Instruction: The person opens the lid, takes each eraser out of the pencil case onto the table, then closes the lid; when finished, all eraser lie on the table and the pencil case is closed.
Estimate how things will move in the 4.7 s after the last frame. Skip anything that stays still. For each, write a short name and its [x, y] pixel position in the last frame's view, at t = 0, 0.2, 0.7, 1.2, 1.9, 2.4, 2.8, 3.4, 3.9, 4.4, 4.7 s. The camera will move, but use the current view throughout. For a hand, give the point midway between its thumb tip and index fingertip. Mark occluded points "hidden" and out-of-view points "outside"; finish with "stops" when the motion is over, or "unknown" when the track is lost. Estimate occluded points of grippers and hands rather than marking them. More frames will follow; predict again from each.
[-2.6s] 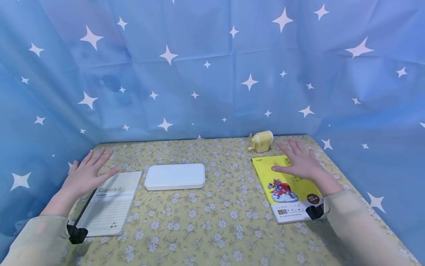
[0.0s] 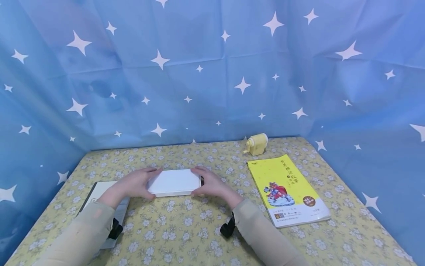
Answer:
white pencil case: [173, 183] [173, 183] [174, 182] [174, 183] [174, 182] [173, 182] [171, 182] [171, 177] [172, 174] stops
left hand: [164, 182] [164, 182] [164, 183] [164, 183] [164, 183] [164, 183] [158, 177] [150, 160] [154, 166] [157, 173] [157, 173]
right hand: [195, 181] [195, 181] [196, 181] [196, 181] [196, 181] [196, 178] [195, 172] [199, 157] [201, 155] [203, 158] [203, 159]

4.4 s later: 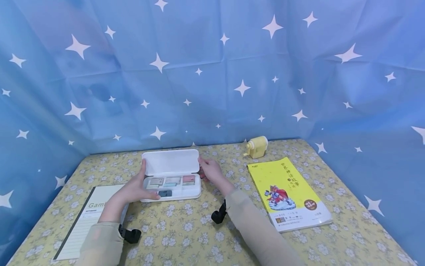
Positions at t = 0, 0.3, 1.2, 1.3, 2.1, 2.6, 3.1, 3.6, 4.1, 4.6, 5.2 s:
right hand: [203, 161] [203, 162] [207, 170] [207, 171] [199, 175] [195, 179] [194, 180] [195, 182] [195, 183] [194, 182] [195, 178]

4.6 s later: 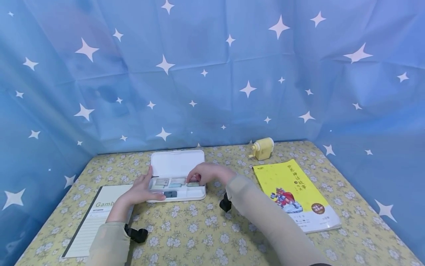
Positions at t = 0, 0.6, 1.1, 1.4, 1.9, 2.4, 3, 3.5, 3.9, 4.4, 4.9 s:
pale green eraser: [193, 184] [194, 180] [202, 178] [205, 176] [209, 173] [214, 169] [219, 173] [219, 176] [218, 177] stops
right hand: [199, 183] [200, 179] [207, 178] [211, 175] [214, 173] [220, 170] [224, 174] [223, 177] [223, 178] [222, 179] [217, 172]

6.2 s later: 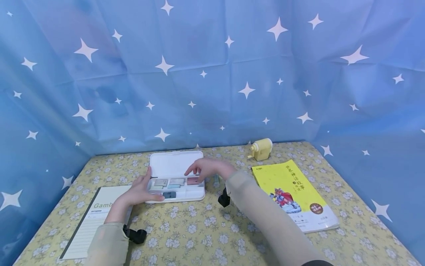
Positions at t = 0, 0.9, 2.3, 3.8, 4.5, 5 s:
pink eraser: [193, 181] [193, 181] [194, 182] [213, 173] [222, 170] [223, 170]
right hand: [196, 179] [196, 181] [196, 183] [216, 175] [225, 170] [227, 171]

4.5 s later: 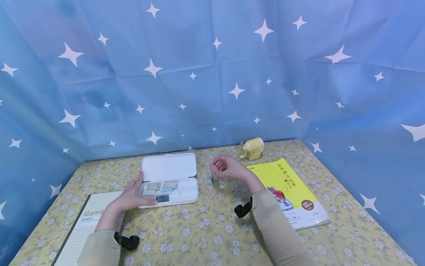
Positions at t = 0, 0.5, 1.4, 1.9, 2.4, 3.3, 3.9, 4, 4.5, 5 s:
pink eraser: [214, 171] [215, 171] [220, 176] [220, 177] [219, 178] [220, 178] [219, 178] [219, 178] hidden hidden
right hand: [218, 171] [219, 171] [224, 174] [224, 176] [224, 177] [222, 172] [203, 167] [199, 167] [182, 175] [177, 181]

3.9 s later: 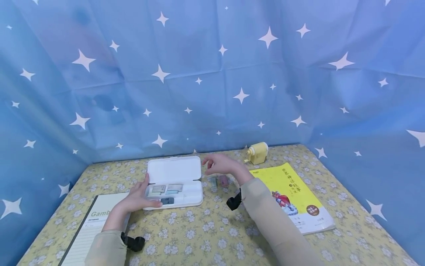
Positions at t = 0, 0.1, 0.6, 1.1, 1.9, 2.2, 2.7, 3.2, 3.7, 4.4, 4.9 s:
grayish white eraser: [175, 187] [175, 187] [175, 187] [175, 187] [175, 187] [175, 187] [174, 186] [175, 187] [176, 187] [184, 181] [193, 180]
right hand: [208, 169] [204, 170] [187, 178] [182, 184] [179, 187] [180, 187] [180, 188] [180, 188] [181, 188] [187, 182] [196, 181]

